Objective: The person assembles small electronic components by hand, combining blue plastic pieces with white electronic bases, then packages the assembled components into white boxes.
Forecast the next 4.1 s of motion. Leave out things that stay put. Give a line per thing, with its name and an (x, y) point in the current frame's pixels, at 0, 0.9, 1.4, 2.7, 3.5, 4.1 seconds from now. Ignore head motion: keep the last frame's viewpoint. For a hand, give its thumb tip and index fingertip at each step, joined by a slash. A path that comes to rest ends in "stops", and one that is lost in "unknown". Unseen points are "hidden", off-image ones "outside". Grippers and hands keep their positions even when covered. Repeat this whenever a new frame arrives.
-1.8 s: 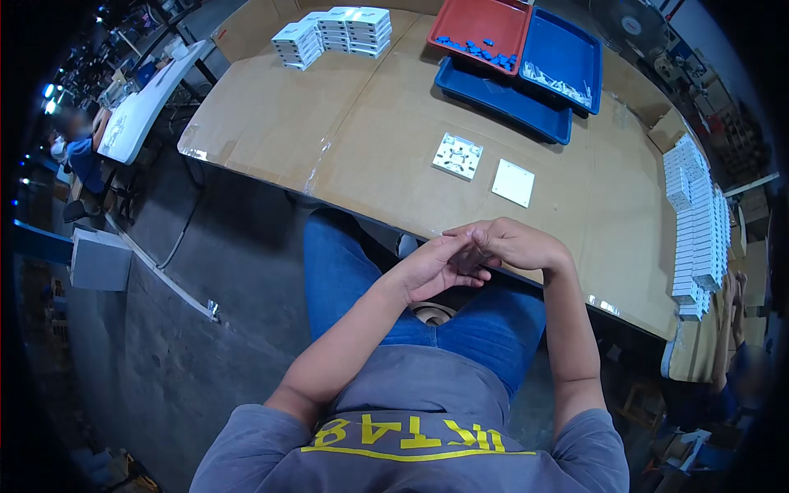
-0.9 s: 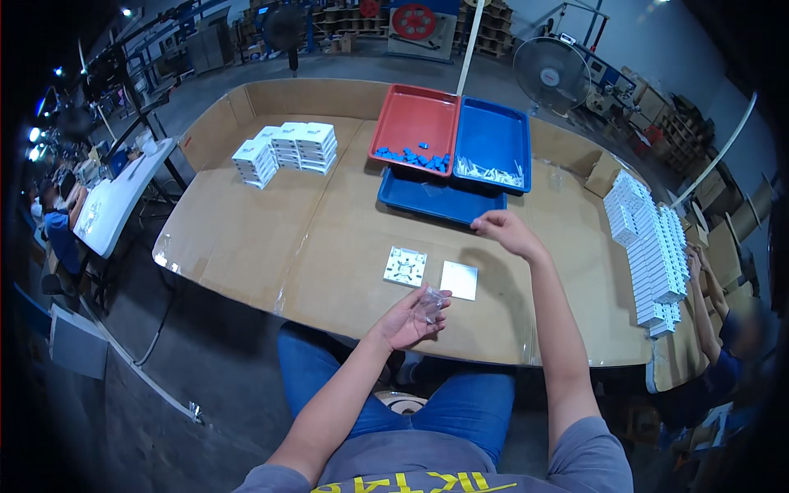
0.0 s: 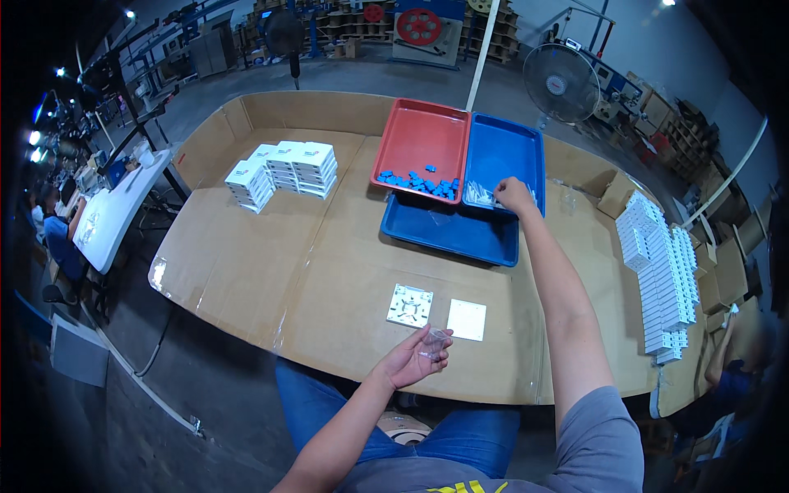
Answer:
small metal screw: hidden hidden (464, 313) (437, 339) hidden hidden
right hand: (497, 193)/(499, 192) (502, 185)/(507, 182) (468, 313)/(469, 308) (448, 327)/(442, 327) (512, 195)/(513, 192) (505, 201)/(507, 194)

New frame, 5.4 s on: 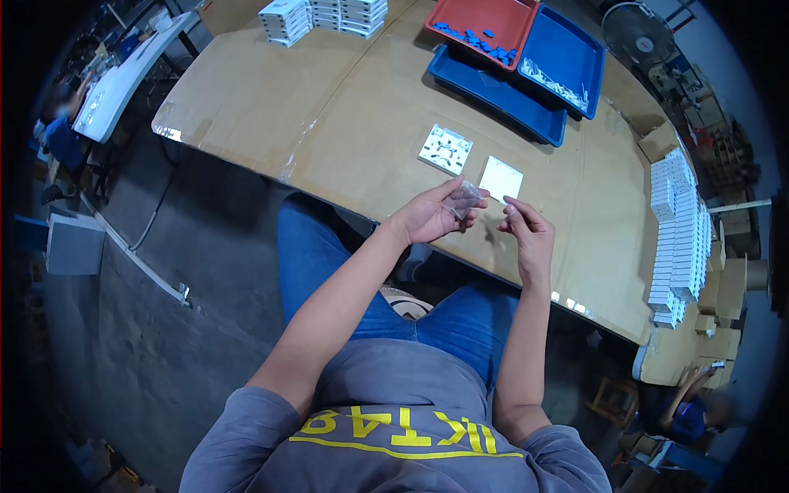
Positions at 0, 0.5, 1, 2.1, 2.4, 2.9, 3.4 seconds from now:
left hand: (457, 176)/(485, 194) (467, 179)/(486, 195) (467, 185)/(483, 199) (458, 184)/(478, 202) (455, 185)/(481, 203) (447, 189)/(471, 204) (446, 187)/(472, 200)
right hand: (509, 209)/(506, 200) (494, 192)/(495, 186) (477, 201)/(470, 201) (480, 183)/(470, 195) (553, 116)/(550, 114) (571, 99)/(567, 97) (576, 78)/(576, 76)

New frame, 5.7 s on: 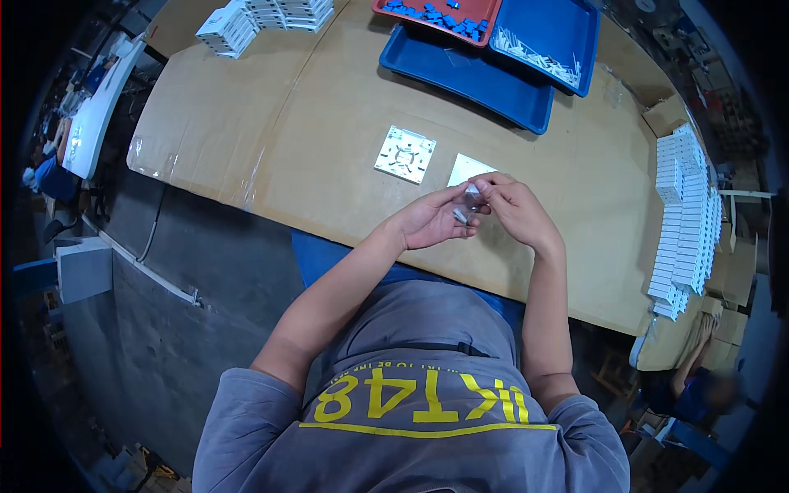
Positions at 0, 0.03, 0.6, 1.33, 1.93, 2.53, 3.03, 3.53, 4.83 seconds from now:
small white plastic plug: hidden hidden hidden hidden (601, 58) (498, 186) (484, 188) (473, 182) hidden
right hand: (477, 185)/(469, 193) (480, 182)/(471, 192) (512, 146)/(503, 151) (533, 59)/(541, 62) (603, 68)/(598, 59) (508, 188)/(507, 184) (486, 190)/(483, 184) (485, 183)/(473, 188) (533, 51)/(528, 48)

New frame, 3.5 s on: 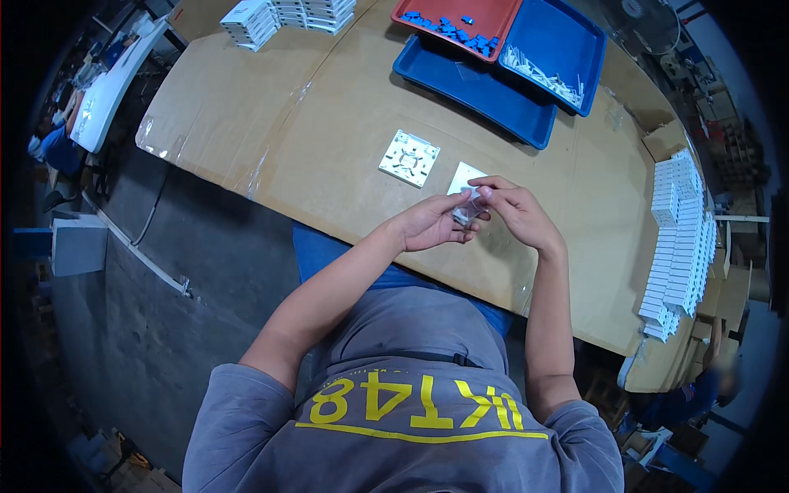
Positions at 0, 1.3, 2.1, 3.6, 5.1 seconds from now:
small white plastic plug: hidden hidden (557, 85) (481, 194) hidden
left hand: (467, 193)/(482, 203) (463, 190)/(488, 206) (459, 190)/(482, 206) (464, 195)/(480, 208) (459, 196)/(460, 192)
right hand: (485, 192)/(473, 197) (540, 72)/(535, 69) (562, 89)/(552, 83) (479, 207)/(476, 203) (484, 203)/(484, 198)

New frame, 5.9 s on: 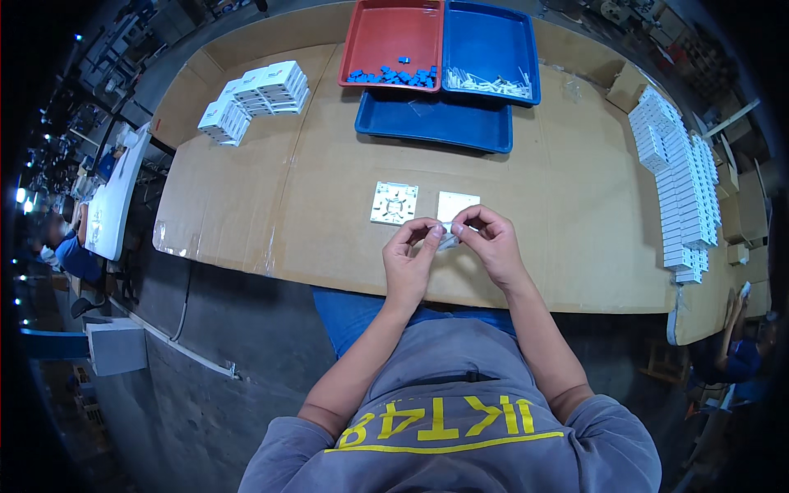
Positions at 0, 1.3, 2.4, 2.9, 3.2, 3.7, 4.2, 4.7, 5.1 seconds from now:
small clear plastic bag: (448, 235) (442, 243) (447, 231) (443, 236) (445, 239) (435, 237) (426, 247) (399, 200) (395, 211)
left hand: (437, 230)/(437, 224) (426, 230)/(440, 231) (433, 235)/(437, 232) (432, 237)/(430, 225) (436, 243)/(433, 232) (425, 240)/(423, 224) (418, 256)/(420, 243) (389, 203)/(389, 200) (388, 220)/(389, 209)
right hand: (455, 229)/(455, 225) (455, 237)/(457, 237) (447, 237)/(446, 228) (446, 243)/(442, 229) (445, 246)/(442, 237) (448, 243)/(444, 224) (439, 248)/(435, 235) (412, 203)/(413, 196) (413, 214)/(414, 210)

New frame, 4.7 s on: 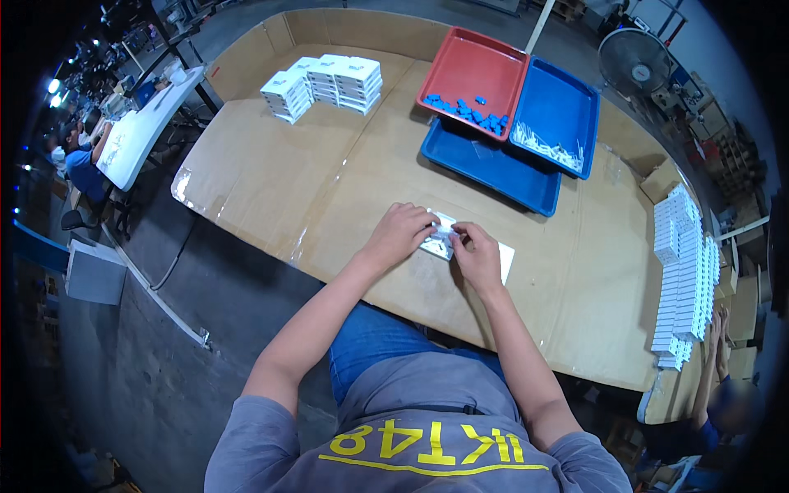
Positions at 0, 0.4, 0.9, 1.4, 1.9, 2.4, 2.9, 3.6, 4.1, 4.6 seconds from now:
small blue plastic piece: hidden hidden hidden hidden hidden (479, 79) (535, 84) (499, 151) (437, 223) (431, 226)
left hand: (433, 232)/(433, 228) (427, 247)/(430, 237) (425, 261)/(427, 243) stops
right hand: (453, 237)/(455, 231) (450, 247)/(452, 244) (451, 252)/(452, 249) (463, 106)/(459, 100) (444, 104)/(446, 100) (473, 90)/(474, 82) (524, 100)/(550, 82) (493, 166)/(501, 142) (438, 233)/(441, 215) (435, 233)/(436, 221)

